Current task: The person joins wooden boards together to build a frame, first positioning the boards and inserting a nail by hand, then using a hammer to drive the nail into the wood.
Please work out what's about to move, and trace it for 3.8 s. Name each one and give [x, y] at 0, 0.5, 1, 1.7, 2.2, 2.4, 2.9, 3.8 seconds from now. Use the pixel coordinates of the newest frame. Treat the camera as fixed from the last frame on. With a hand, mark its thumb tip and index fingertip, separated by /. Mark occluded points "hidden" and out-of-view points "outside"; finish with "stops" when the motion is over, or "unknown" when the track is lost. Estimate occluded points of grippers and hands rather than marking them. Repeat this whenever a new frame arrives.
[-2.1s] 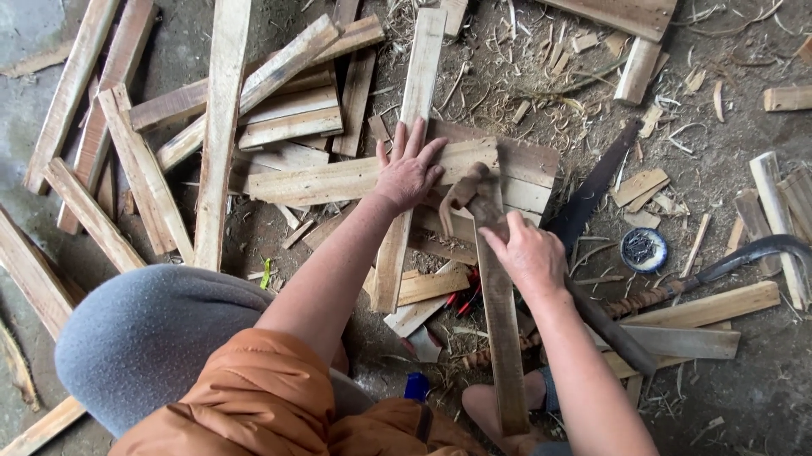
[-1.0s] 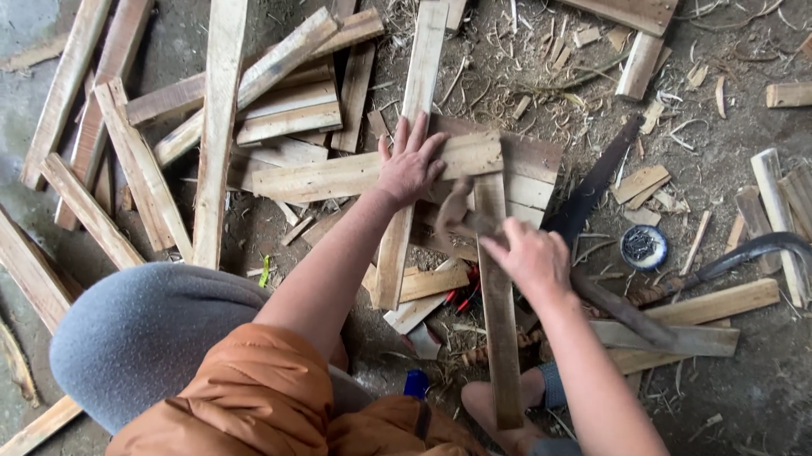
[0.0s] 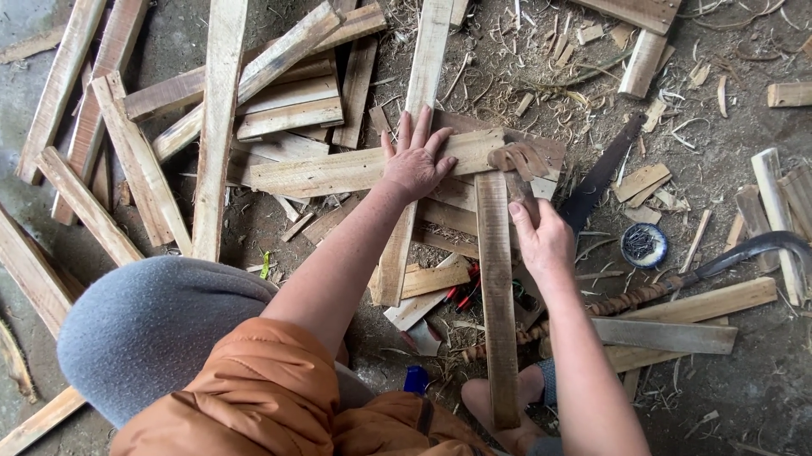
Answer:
claw hammer with wooden handle: [527, 209] [525, 208] [532, 203] [542, 205] [527, 222] [563, 236] [547, 250] [563, 307]
pale wide wooden board: [376, 167] [377, 162] [377, 163] [379, 165] [380, 162] [382, 163] [391, 160] [373, 222]
darker narrow wooden board: [497, 299] [497, 299] [497, 299] [497, 299] [497, 299] [497, 299] [497, 299] [489, 349]
left hand: [454, 159]/[451, 131] [456, 156]/[455, 128] [458, 158]/[455, 131] [459, 159]/[456, 131] [459, 159]/[458, 129] [459, 160]/[458, 130] [460, 165]/[459, 137] [470, 231]/[466, 207]
right hand: [511, 206]/[518, 215] [502, 202]/[520, 211] [512, 210]/[525, 220] [526, 201]/[536, 205] [508, 222]/[517, 224] [553, 229]/[552, 240] [532, 245]/[557, 239] [504, 277]/[534, 241]

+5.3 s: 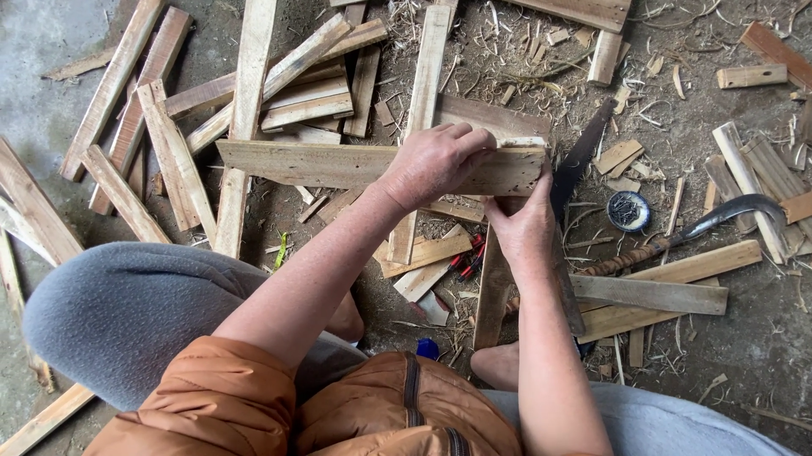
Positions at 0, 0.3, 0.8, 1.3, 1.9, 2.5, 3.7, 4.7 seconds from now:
pale wide wooden board: [383, 167] [397, 157] [390, 140] [396, 131] [386, 145] [392, 139] [403, 132] [404, 132]
darker narrow wooden board: [494, 269] [498, 270] [494, 259] [478, 248] [492, 259] [492, 251] stops
left hand: [489, 155]/[485, 146] [489, 194]/[510, 136] [465, 167]/[497, 125] [468, 151]/[493, 118] [462, 160]/[479, 128] [464, 160]/[472, 114] stops
right hand: [482, 203]/[543, 156] [491, 194]/[553, 153] [481, 208]/[526, 175] [465, 239]/[506, 202] [477, 235]/[509, 199] [650, 205]/[654, 201] [625, 212]/[626, 209] [622, 216]/[623, 214]

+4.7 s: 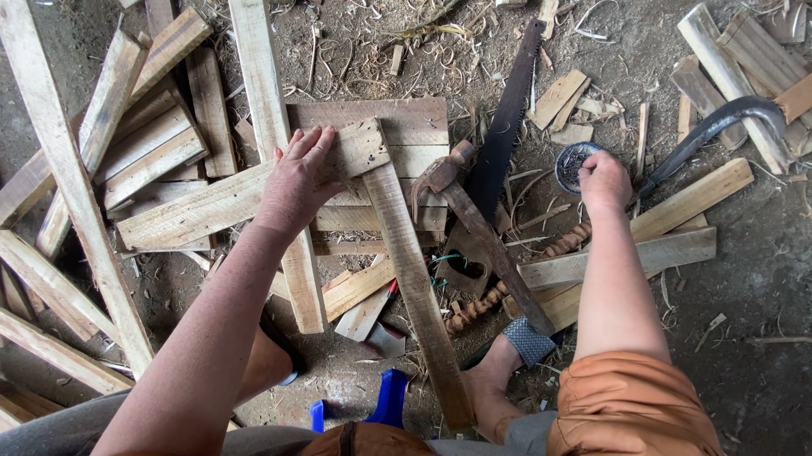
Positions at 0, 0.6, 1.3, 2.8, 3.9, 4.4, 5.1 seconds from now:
small metal nail: hidden [601, 153] [598, 162] [593, 175] [363, 134] [359, 127] [350, 134]
right hand: [579, 173]/[581, 170] [613, 148]/[612, 144] [617, 155]/[620, 146] [601, 176]/[597, 174] [371, 136]/[364, 133] [368, 129]/[363, 125] [361, 131]/[353, 130]

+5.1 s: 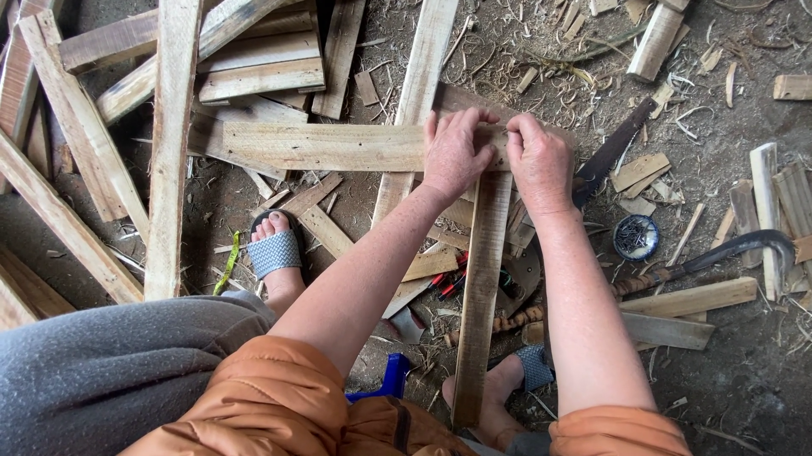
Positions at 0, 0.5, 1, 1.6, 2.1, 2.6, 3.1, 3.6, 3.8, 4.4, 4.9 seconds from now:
claw hammer with wooden handle: hidden hidden hidden [549, 236] [570, 236] [559, 198] [558, 198] stops
left hand: [493, 151]/[495, 123] [506, 144]/[497, 131] [506, 139]/[499, 136] [506, 143]/[505, 136] [508, 144]/[506, 136] [507, 144]/[505, 137] [507, 146]/[506, 139] [508, 145]/[504, 139] [505, 145]/[496, 133] stops
right hand: [512, 132]/[509, 128] [510, 133]/[505, 130] [544, 151]/[528, 132] [534, 237]/[560, 225] [562, 229]/[566, 229] [544, 198]/[552, 189] [530, 189]/[544, 176] [534, 191]/[544, 178] [520, 191]/[543, 170] [534, 186]/[548, 170] [532, 193]/[542, 179]

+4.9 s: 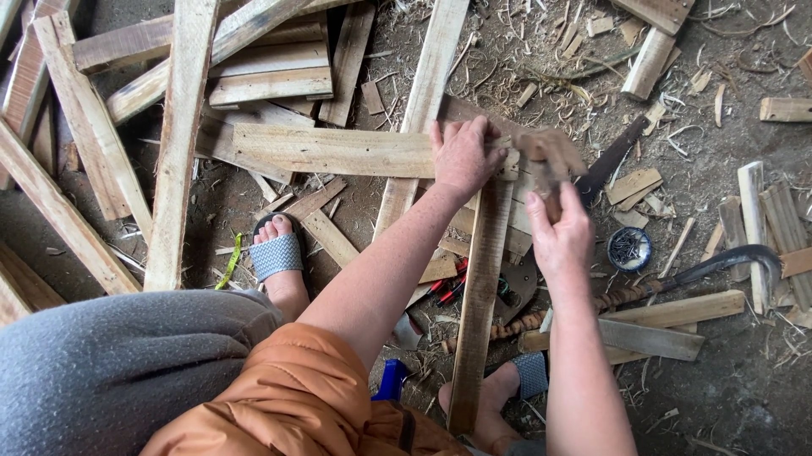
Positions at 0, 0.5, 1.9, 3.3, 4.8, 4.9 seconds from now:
left hand: [505, 153]/[495, 138] [503, 153]/[494, 138] [504, 153]/[496, 138] [477, 156]/[481, 121] stops
right hand: [532, 199]/[541, 187] [522, 197]/[535, 191] [525, 199]/[533, 203] [531, 203]/[550, 193] [520, 207]/[533, 202] [520, 211]/[528, 205]

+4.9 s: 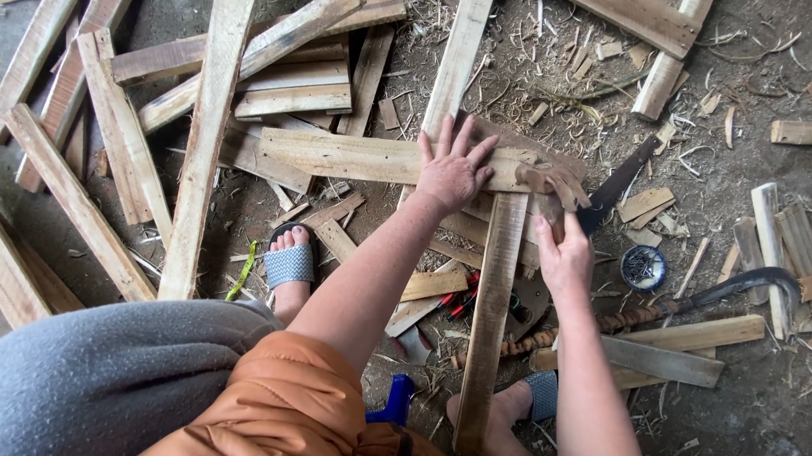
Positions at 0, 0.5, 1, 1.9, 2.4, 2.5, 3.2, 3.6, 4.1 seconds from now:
claw hammer with wooden handle: [554, 223] [554, 221] [553, 219] [560, 216] [564, 226] [574, 226] [576, 221] [558, 216] [572, 209]
left hand: [493, 169]/[497, 137] [493, 168]/[496, 140] [493, 167]/[495, 140] [494, 167]/[495, 139] [524, 167]/[511, 142] [526, 166]/[509, 142] stops
right hand: [534, 222]/[542, 217] [547, 204]/[539, 218] [545, 200]/[537, 209] [545, 204]/[548, 212] [548, 214]/[545, 229] [561, 218]/[556, 230] [559, 207]/[558, 218] [539, 205]/[548, 203] [550, 201]/[561, 203]

